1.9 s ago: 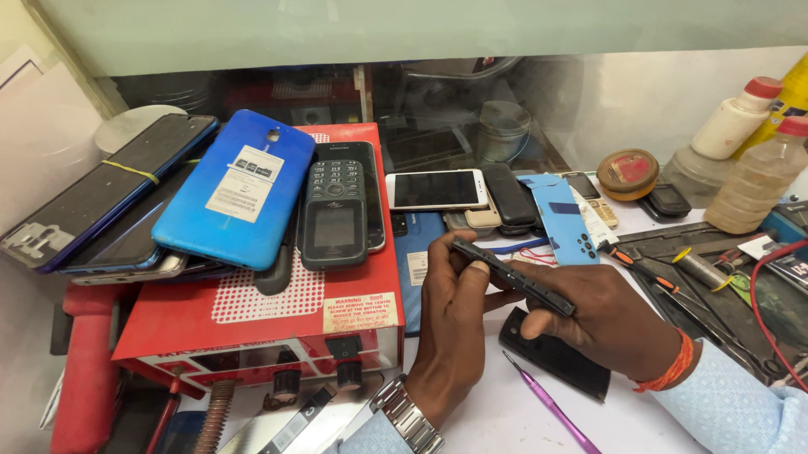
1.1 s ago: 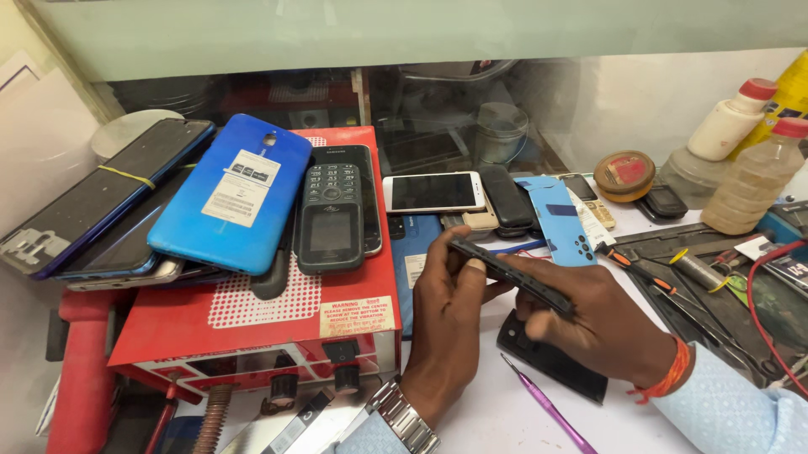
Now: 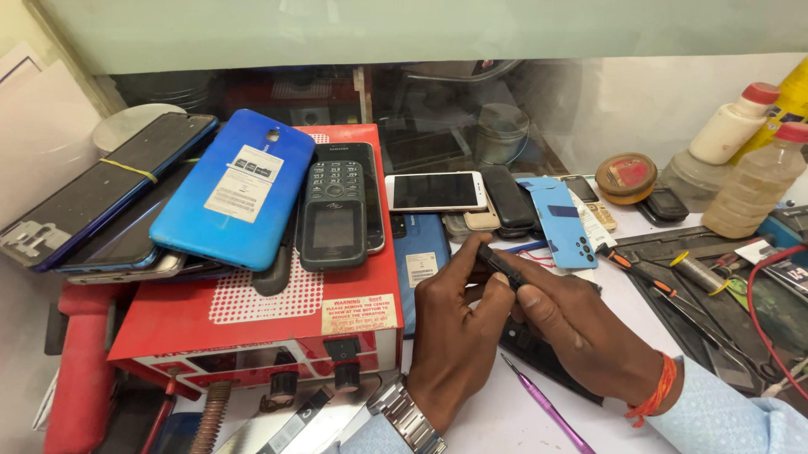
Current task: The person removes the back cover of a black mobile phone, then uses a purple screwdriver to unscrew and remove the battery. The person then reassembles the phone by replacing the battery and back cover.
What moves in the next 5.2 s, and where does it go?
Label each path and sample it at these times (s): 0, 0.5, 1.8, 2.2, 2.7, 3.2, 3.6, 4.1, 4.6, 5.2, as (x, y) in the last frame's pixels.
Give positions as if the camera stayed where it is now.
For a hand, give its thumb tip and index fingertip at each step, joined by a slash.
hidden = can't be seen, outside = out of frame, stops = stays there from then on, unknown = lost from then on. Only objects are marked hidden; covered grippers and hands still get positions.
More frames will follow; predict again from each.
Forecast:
black keypad mobile phone: (511, 275) (516, 269) (541, 292) (546, 296) (549, 297) (520, 282) (522, 273) (502, 277) (505, 271) (511, 256)
left hand: (501, 277)/(508, 243) (506, 285)/(492, 220) (551, 328)/(514, 248) (561, 332)/(523, 254) (565, 339)/(529, 258) (501, 287)/(489, 246) (528, 295)/(487, 230) (480, 263)/(452, 226) (499, 276)/(469, 232) (476, 257)/(453, 222)
right hand: (525, 289)/(499, 250) (526, 295)/(517, 233) (542, 337)/(539, 236) (534, 326)/(539, 231) (536, 325)/(528, 221) (516, 329)/(514, 234) (522, 306)/(518, 228) (514, 323)/(496, 239) (515, 310)/(501, 276) (541, 289)/(511, 239)

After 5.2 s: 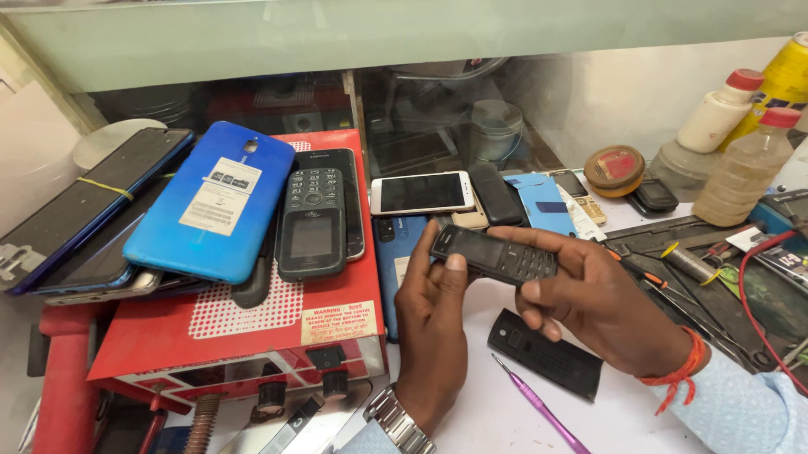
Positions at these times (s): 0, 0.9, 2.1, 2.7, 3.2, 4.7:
black keypad mobile phone: (495, 256) (486, 271) (483, 285) (485, 288) (486, 288) (489, 326)
left hand: (458, 260)/(437, 224) (474, 255)/(449, 214) (478, 259)/(463, 231) (482, 265)/(467, 236) (491, 268)/(465, 229) (481, 269)/(495, 284)
right hand: (525, 289)/(495, 239) (531, 285)/(473, 279) (519, 303)/(473, 316) (516, 306)/(468, 314) (512, 308)/(464, 304) (500, 357)/(463, 333)

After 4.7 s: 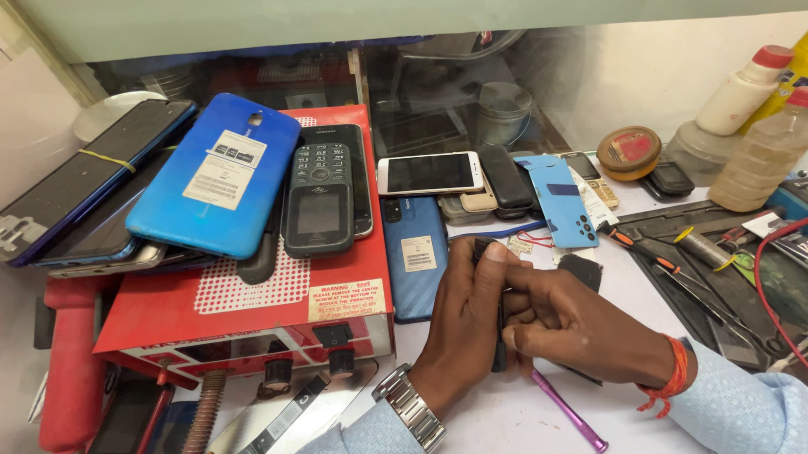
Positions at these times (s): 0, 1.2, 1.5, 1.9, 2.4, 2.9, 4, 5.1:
black keypad mobile phone: (499, 306) (502, 309) (502, 311) (503, 310) (490, 304) (477, 289) (483, 257) (486, 258)
left hand: (492, 249)/(505, 265) (493, 243)/(515, 273) (488, 248)/(521, 272) (487, 250)/(518, 256) (459, 236)/(512, 257) (430, 225)/(480, 251) (426, 239)/(495, 239) (434, 243)/(505, 221)
right hand: (509, 338)/(472, 313) (512, 318)/(482, 310) (516, 322)/(485, 304) (513, 322)/(488, 311) (507, 299)/(486, 303) (512, 294)/(478, 286) (502, 317)/(495, 233) (511, 322)/(493, 248)

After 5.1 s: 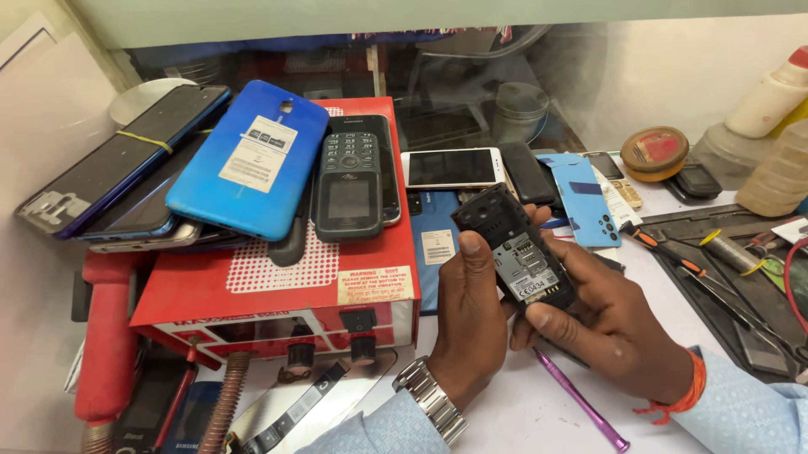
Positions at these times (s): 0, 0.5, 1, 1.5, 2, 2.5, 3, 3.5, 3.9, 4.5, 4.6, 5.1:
black keypad mobile phone: (514, 250) (513, 249) (516, 251) (517, 252) (517, 256) (518, 257) (520, 261) (508, 264) (487, 252) (504, 262) (508, 264) (522, 272)
purple screwdriver: (574, 395) (574, 395) (574, 395) (574, 395) (574, 395) (574, 395) (574, 395) (574, 395) (579, 392) (668, 258) (681, 231) (675, 282)
left hand: (465, 231)/(534, 214) (466, 237)/(540, 217) (472, 246)/(547, 223) (473, 243)/(546, 221) (473, 243)/(560, 229) (482, 248)/(559, 235) (481, 256)/(560, 237) (459, 233)/(547, 245) (437, 223)/(523, 234) (463, 233)/(542, 242) (466, 233)/(548, 246) (487, 239)/(552, 272)
right hand: (538, 314)/(519, 241) (539, 302)/(506, 268) (541, 306)/(509, 264) (528, 336)/(513, 258) (525, 342)/(516, 259) (522, 341)/(507, 263) (518, 337)/(512, 261) (513, 360)/(511, 297) (574, 397)/(577, 379) (653, 268)/(641, 232) (690, 240)/(639, 240) (686, 260)/(628, 286)

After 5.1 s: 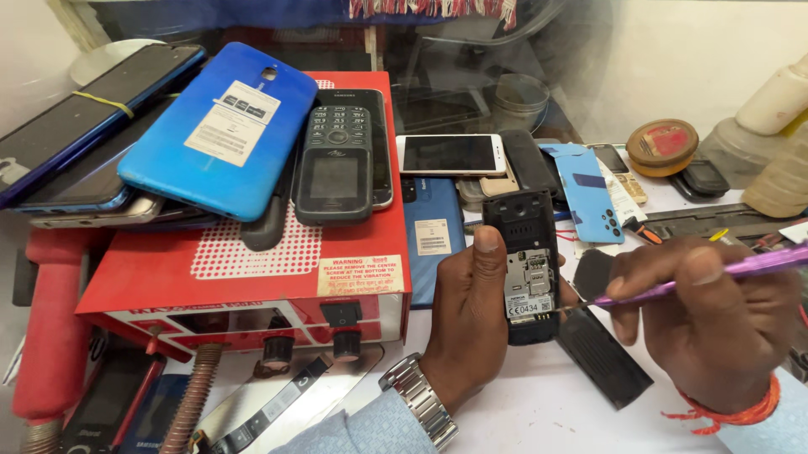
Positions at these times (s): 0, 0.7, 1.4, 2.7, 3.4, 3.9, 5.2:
black keypad mobile phone: (524, 266) (537, 278) (536, 275) (536, 274) (559, 291) (575, 303) (560, 296)
purple screwdriver: (688, 282) (683, 287) (706, 295) (701, 291) (718, 303) (727, 319) (716, 346)
left hand: (487, 228)/(555, 267) (499, 256)/(564, 279) (486, 236)/(564, 274) (472, 213)/(563, 258) (503, 237)/(585, 302) (534, 287)/(524, 336) (554, 326)/(561, 313)
right hand: (707, 259)/(638, 285) (703, 260)/(640, 289) (748, 265)/(674, 293) (714, 260)/(656, 288) (703, 294)/(726, 286) (658, 313)/(779, 287) (687, 311)/(677, 326)

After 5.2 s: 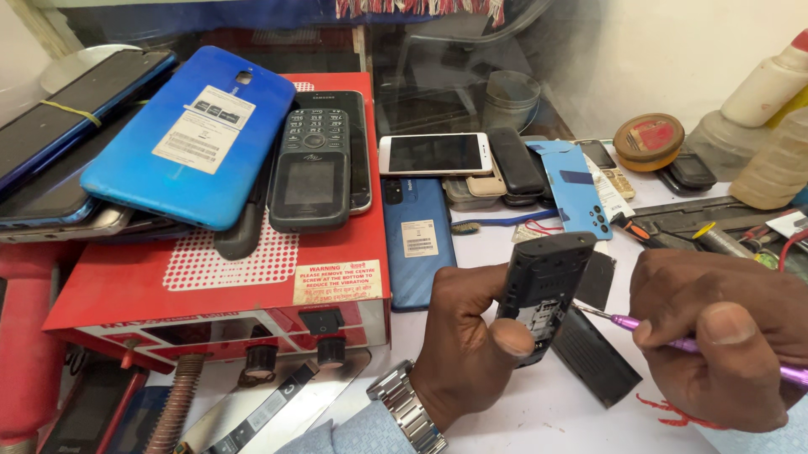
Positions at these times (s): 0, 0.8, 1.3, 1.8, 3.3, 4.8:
black keypad mobile phone: (540, 298) (501, 275) (497, 266) (491, 260) (474, 254) (564, 221)
purple screwdriver: (694, 346) (670, 343) (666, 338) (665, 333) (554, 273) (684, 232)
left hand: (530, 330)/(544, 314) (477, 294)/(539, 250) (464, 259)/(515, 223) (455, 236)/(505, 221) (425, 218)/(468, 227) (485, 221)/(522, 271)
right hand: (668, 309)/(658, 325) (629, 292)/(625, 304) (658, 284)/(620, 315) (648, 279)/(607, 308) (508, 323)/(497, 269) (652, 178)/(608, 210)

